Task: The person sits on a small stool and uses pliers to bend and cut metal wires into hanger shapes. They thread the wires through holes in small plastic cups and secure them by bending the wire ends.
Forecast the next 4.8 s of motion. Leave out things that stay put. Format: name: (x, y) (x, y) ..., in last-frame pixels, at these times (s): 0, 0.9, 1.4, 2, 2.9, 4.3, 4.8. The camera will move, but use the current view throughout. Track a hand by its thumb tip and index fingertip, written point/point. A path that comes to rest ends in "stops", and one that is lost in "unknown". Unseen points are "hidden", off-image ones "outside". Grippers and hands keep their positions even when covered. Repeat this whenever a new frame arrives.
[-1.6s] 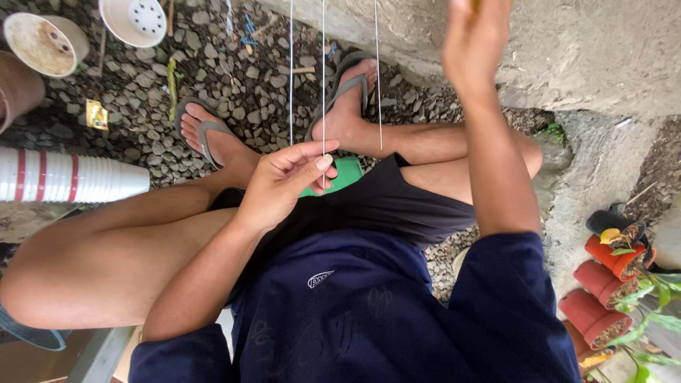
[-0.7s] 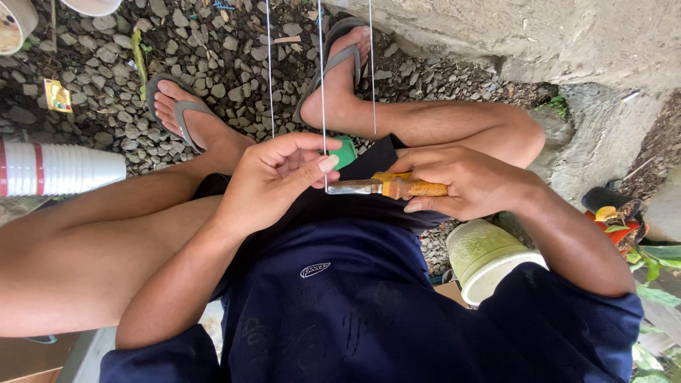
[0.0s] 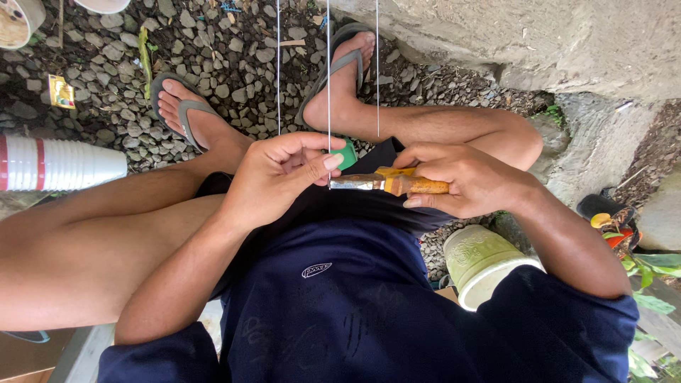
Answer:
yellow-handled pliers: (390, 182) (389, 180) (388, 181) (387, 169) (377, 188) (378, 184) outside
three-strand wire hanger: (329, 62) (326, 58) (329, 57) (323, 61) (318, 66) (315, 60) (308, 28)
left hand: (331, 162)/(341, 146) (329, 157)/(338, 142) (330, 160)/(339, 149) (329, 164)/(335, 155) (322, 172)/(329, 163) (318, 167)/(326, 159) (315, 171)/(319, 149)
right hand: (411, 209)/(412, 194) (402, 203)/(392, 167) (406, 187)/(394, 160) (410, 166)/(417, 155) (398, 200)/(400, 213) (392, 204)/(395, 200) (475, 22)/(484, 23)

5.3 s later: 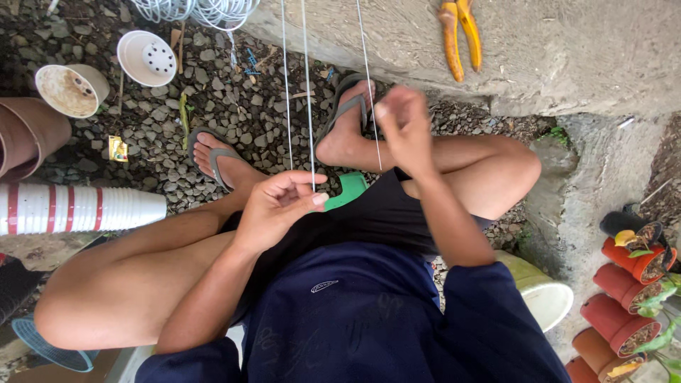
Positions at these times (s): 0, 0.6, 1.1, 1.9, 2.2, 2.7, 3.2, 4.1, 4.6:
yellow-handled pliers: (455, 13) (455, 13) (455, 13) (455, 13) (455, 13) (451, 19) (404, 182) (381, 234) (382, 236)
three-strand wire hanger: (306, 64) (333, 47) (326, 58) (332, 69) (325, 76) (312, 86) (319, 118) (324, 134) (322, 133)
left hand: (318, 199)/(322, 180) (300, 175)/(306, 160) (273, 156)/(264, 139) (326, 151)/(321, 133) (327, 161)/(345, 157) (324, 199)/(337, 180) (329, 211)/(340, 198) (331, 220)/(341, 209) (331, 220)/(342, 209)
right hand: (379, 109)/(389, 98) (364, 110)/(351, 133) (327, 140)/(334, 141) (337, 119)/(348, 95) (353, 117)/(360, 100) (441, 47)/(474, 19) (412, 204)/(413, 193) (403, 259)/(392, 244) (403, 261)/(396, 246)

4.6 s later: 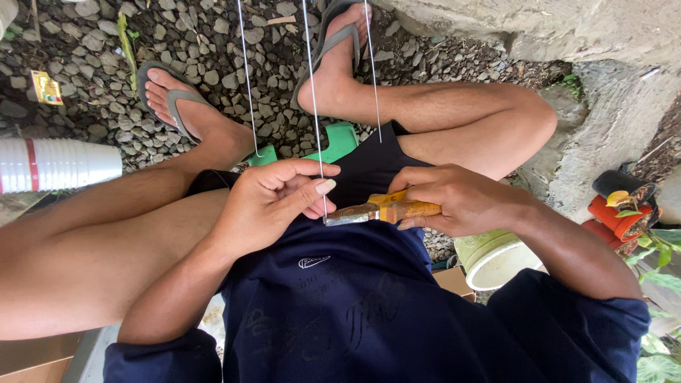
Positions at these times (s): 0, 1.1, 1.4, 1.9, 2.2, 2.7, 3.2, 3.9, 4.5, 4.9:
yellow-handled pliers: (385, 209) (383, 210) (383, 208) (387, 196) (382, 188) (383, 206) (382, 205) (379, 197) outside outside
three-strand wire hanger: (312, 74) (307, 70) (312, 68) (311, 65) (311, 65) (312, 68) (308, 68) (309, 66) (305, 35) (304, 1)
left hand: (323, 186)/(336, 173) (320, 184)/(331, 174) (323, 185)/(334, 186) (325, 186)/(335, 186) (324, 188)/(333, 185) (326, 201)/(331, 184) (324, 202)/(330, 187) (323, 195)/(330, 183) (321, 194)/(326, 168) (322, 192)/(326, 166)
right hand: (405, 233)/(397, 215) (397, 230)/(387, 197) (388, 216)/(387, 188) (406, 178)/(405, 159) (408, 193)/(407, 170) (405, 217)/(411, 228) (399, 216)/(410, 230) (394, 216)/(395, 211) outside (425, 17)/outside

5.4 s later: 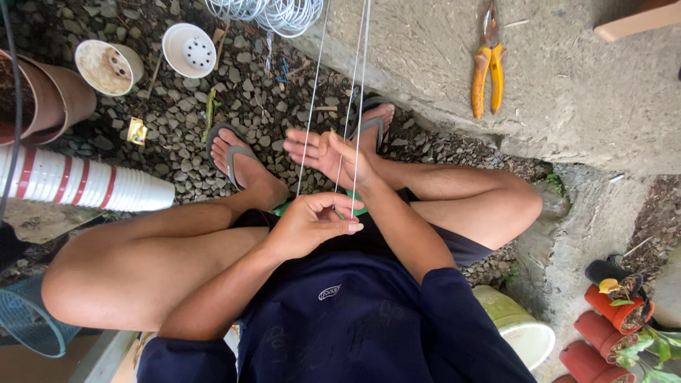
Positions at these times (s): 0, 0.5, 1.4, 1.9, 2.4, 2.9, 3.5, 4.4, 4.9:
yellow-handled pliers: (488, 57) (488, 57) (488, 57) (487, 93) (406, 231) (398, 227) (397, 231) (396, 218) (395, 225)
three-strand wire hanger: (360, 80) (364, 61) (345, 103) (350, 120) (353, 124) (355, 126) (354, 125) (349, 121) (347, 120)
left hand: (355, 227)/(361, 207) (310, 176)/(314, 162) (341, 204)/(351, 191) (345, 214)/(356, 203) (350, 221)/(356, 214) (352, 223)/(357, 219) (350, 223)/(356, 218) (349, 218)/(353, 221) (346, 212)/(349, 212)
right hand: (334, 132)/(325, 152) (396, 122)/(385, 124) (434, 86)/(475, 77) (482, 109)/(492, 95) (412, 260)/(406, 244) (406, 253)/(402, 238) (404, 254)/(403, 240) (399, 212)/(404, 193) (405, 249)/(398, 237)

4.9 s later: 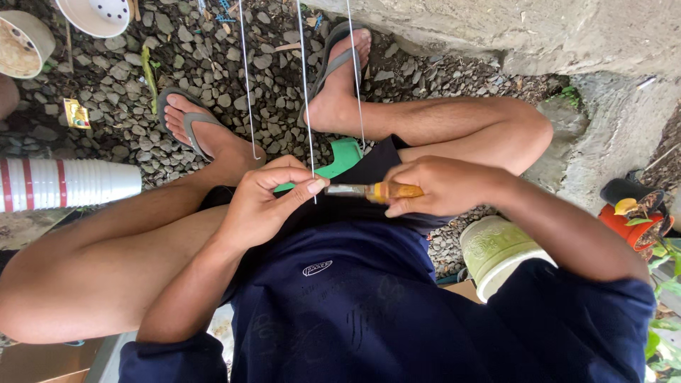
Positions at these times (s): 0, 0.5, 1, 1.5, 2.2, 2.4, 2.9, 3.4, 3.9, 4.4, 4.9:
yellow-handled pliers: (379, 193) (370, 205) (373, 205) (371, 202) (444, 10) outside (480, 14) stops
three-strand wire hanger: (304, 69) (309, 72) (308, 71) (313, 68) (309, 1) outside outside outside outside outside outside
small white plastic cup with holes: (95, 13) (95, 13) (95, 13) (95, 13) (95, 13) (95, 13) (95, 13) (95, 13) outside (96, 51) (265, 159)
left hand: (318, 186)/(322, 184) (321, 191)/(326, 191) (322, 194)/(326, 195) (323, 194)/(325, 194) (321, 178)/(333, 173) (329, 194)/(336, 173) (327, 198)/(327, 176) (128, 26)/(104, 17) (113, 23)/(114, 26) (89, 92)/(71, 44) (236, 197)/(228, 169)
right hand: (392, 218)/(385, 204) (384, 214)/(383, 226) (384, 214)/(386, 225) (377, 219)/(388, 221) (440, 49)/(455, 42) outside (330, 174)/(319, 160) (320, 162)/(315, 156) (326, 164)/(320, 159) (336, 161)/(327, 150) (354, 186)/(345, 164)

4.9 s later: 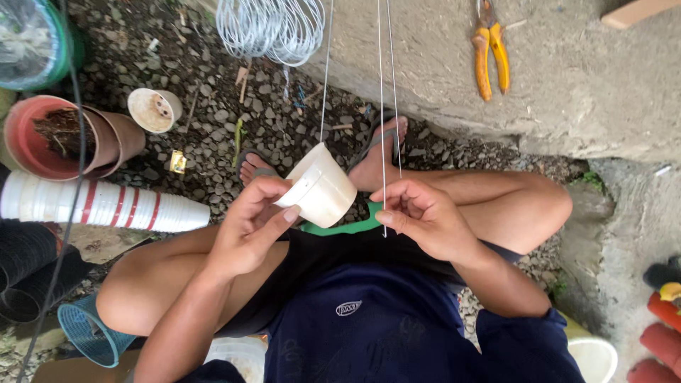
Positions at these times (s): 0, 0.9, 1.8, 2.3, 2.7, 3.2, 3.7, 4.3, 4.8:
three-strand wire hanger: (381, 81) (370, 144) (367, 142) (369, 141) (369, 142) (367, 143) (368, 147) stops
small white plastic cup with holes: (319, 188) (359, 246) (351, 255) (353, 257) (352, 257) (355, 257) (355, 263) (361, 265) (362, 262)
left hand: (295, 213)/(293, 192) (355, 259)/(360, 249) (365, 262)/(361, 251) (366, 260)/(359, 254) (363, 259)/(356, 253) (357, 265)/(351, 254) (354, 264)/(355, 255) (365, 267)/(355, 265) (366, 271)/(354, 265)
right hand: (383, 218)/(377, 201) (364, 240)/(367, 224) (362, 247)/(364, 240) (364, 248)/(365, 244) (361, 248)/(365, 244) (364, 258)/(365, 249) (363, 256)/(367, 248) (473, 100)/(510, 87) unknown

